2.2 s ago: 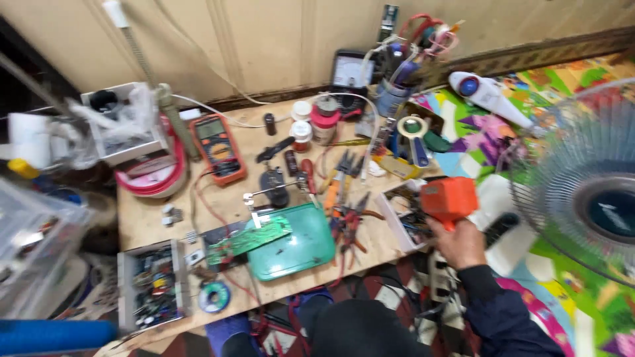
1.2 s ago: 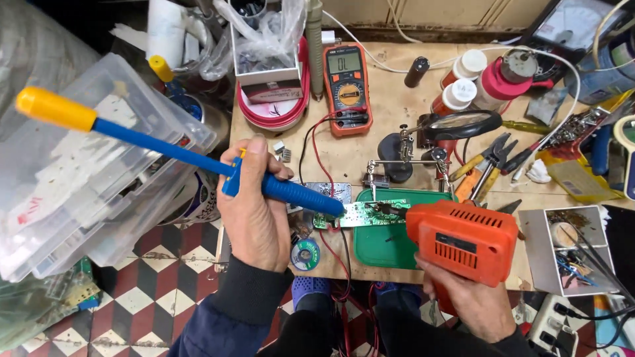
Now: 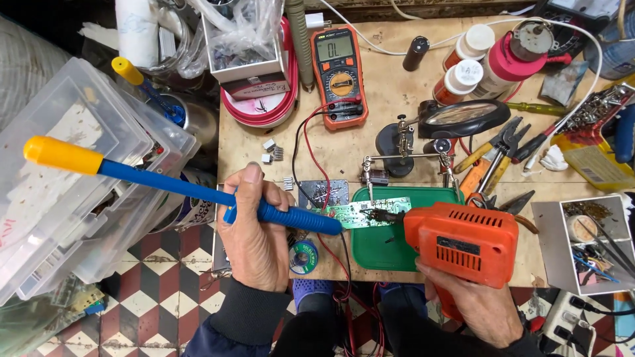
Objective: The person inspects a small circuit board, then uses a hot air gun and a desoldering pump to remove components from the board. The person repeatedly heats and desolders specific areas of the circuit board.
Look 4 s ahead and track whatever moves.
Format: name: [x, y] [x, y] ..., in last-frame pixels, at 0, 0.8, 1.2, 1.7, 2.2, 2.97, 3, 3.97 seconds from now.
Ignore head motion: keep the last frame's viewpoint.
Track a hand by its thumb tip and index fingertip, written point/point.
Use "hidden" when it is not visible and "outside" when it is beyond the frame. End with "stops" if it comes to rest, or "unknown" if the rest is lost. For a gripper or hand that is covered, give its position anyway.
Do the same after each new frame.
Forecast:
orange soldering gun: [459, 244] [467, 243] [470, 243] [473, 243] [470, 243] [477, 245] [476, 244] [484, 249]
blue desoldering pump with yellow cap: [232, 203] [208, 210] [207, 204] [209, 203] [216, 198] [209, 204] [207, 204] [229, 202]
left hand: [252, 171]/[252, 182] [220, 174]/[232, 182] [219, 171]/[234, 181] [219, 170]/[233, 183] [216, 169]/[235, 177] [212, 172]/[232, 180] [211, 172]/[231, 181] [257, 169]/[257, 169]
right hand: [424, 263]/[428, 282] [425, 261]/[428, 284] [424, 260]/[427, 265] [425, 259]/[430, 282] [426, 256]/[428, 281] [428, 265]/[423, 252] [427, 264]/[422, 250] [435, 266]/[431, 263]

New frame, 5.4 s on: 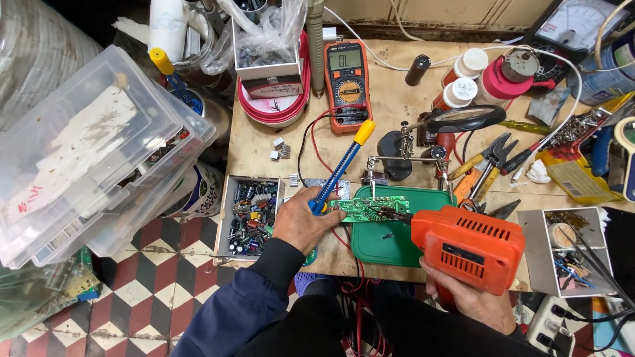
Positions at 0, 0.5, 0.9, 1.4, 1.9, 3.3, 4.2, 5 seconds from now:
orange soldering gun: hidden hidden hidden [466, 246] outside [603, 252] [591, 249] [591, 249]
blue desoldering pump with yellow cap: [319, 203] [316, 205] [315, 206] [315, 208] [256, 188] stops
left hand: [342, 214]/[335, 200] [345, 214]/[335, 200] [343, 214]/[335, 201] [342, 213]/[336, 206] [265, 200]/[253, 172] [332, 201]/[334, 187] [346, 208]/[351, 194] [347, 211]/[350, 197]

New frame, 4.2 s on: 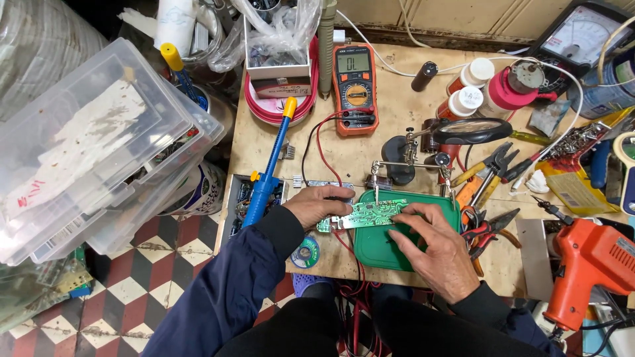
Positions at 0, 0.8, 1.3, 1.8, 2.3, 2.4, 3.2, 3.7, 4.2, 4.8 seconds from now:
left hand: [350, 209]/[355, 195] [351, 212]/[354, 198] [346, 205]/[348, 199] [340, 205]/[344, 197] [340, 206]/[344, 197] [341, 216]/[344, 199] [340, 225]/[342, 200] stops

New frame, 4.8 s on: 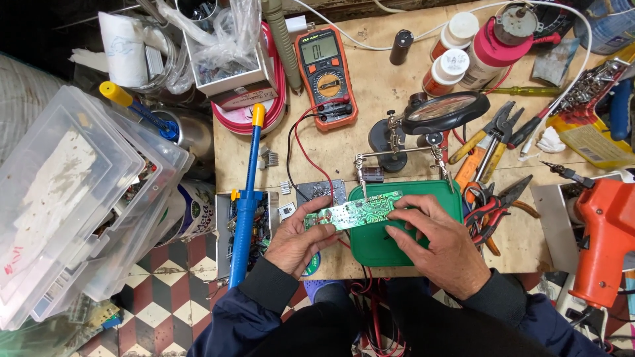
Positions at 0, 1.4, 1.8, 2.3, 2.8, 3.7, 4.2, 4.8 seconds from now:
orange soldering gun: [607, 222] [607, 222] [622, 226] outside [466, 266] [424, 257] [427, 258] [436, 251]
blue desoldering pump with yellow cap: [246, 202] [244, 198] [232, 208] outside [175, 231] [191, 225] [192, 226] [197, 242]
left hand: [332, 229]/[330, 201] [259, 198]/[233, 181] [251, 211]/[225, 185] outside [173, 195]/[194, 186] [185, 203]/[215, 183] [159, 220]/[203, 189] [142, 240]/[203, 212]
right hand: [393, 236]/[385, 216] outside/[631, 264] [611, 224]/[601, 214] [607, 253]/[574, 255] [423, 263]/[429, 253] [409, 263]/[414, 264] [410, 263]/[404, 238] [417, 264]/[410, 236]

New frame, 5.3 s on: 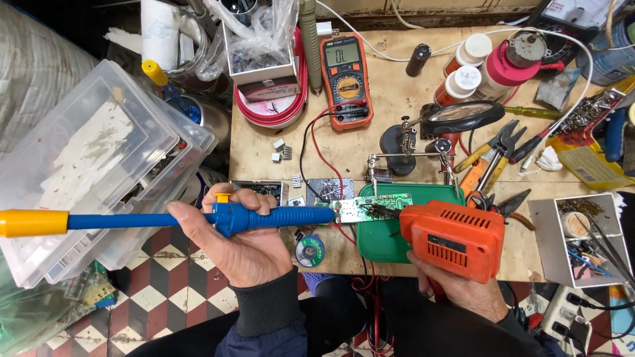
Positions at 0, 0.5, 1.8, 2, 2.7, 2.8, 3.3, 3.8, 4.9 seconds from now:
orange soldering gun: [451, 239] [444, 239] [437, 236] stops
blue desoldering pump with yellow cap: [228, 218] [233, 219] [238, 215] [239, 215] [243, 215] [242, 215] [240, 215] [240, 213] [245, 205]
left hand: [175, 213]/[232, 195] [179, 214]/[231, 200] [187, 209]/[235, 203] [191, 210]/[244, 193] [196, 210]/[249, 192] [195, 210]/[248, 192] [194, 211]/[245, 191] [195, 209]/[242, 188] [204, 195]/[248, 185]
right hand: [414, 261]/[411, 230] [408, 258]/[407, 224] [404, 255]/[415, 275] [406, 255]/[415, 275] [406, 255]/[412, 272] [406, 255]/[413, 273] [406, 254]/[413, 272] [406, 254]/[412, 272] [404, 254]/[408, 252]

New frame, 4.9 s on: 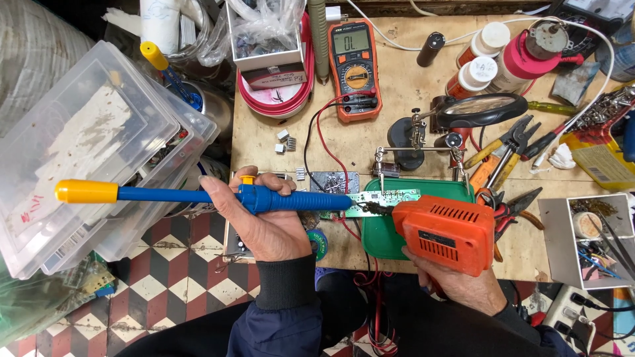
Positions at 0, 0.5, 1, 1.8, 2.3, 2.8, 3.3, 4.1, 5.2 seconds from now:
orange soldering gun: [443, 233] [443, 233] [479, 250] hidden outside outside [464, 276] [440, 261] [437, 257]
blue desoldering pump with yellow cap: [251, 198] [272, 176] [220, 192] outside [446, 353] [328, 254] [194, 203] [242, 186] [250, 184]
left hand: [208, 186]/[254, 177] [254, 139]/[280, 153] [251, 159]/[241, 167] outside [421, 349]/[440, 327] [355, 283]/[334, 237] [205, 162]/[213, 169] [214, 168]/[249, 153] [221, 168]/[258, 150]
right hand: [411, 251]/[415, 249] [411, 253]/[414, 212] [434, 263]/[446, 261] outside outside [540, 303]/[527, 257] [414, 283]/[433, 251] [397, 262]/[407, 226] [392, 264]/[404, 223]

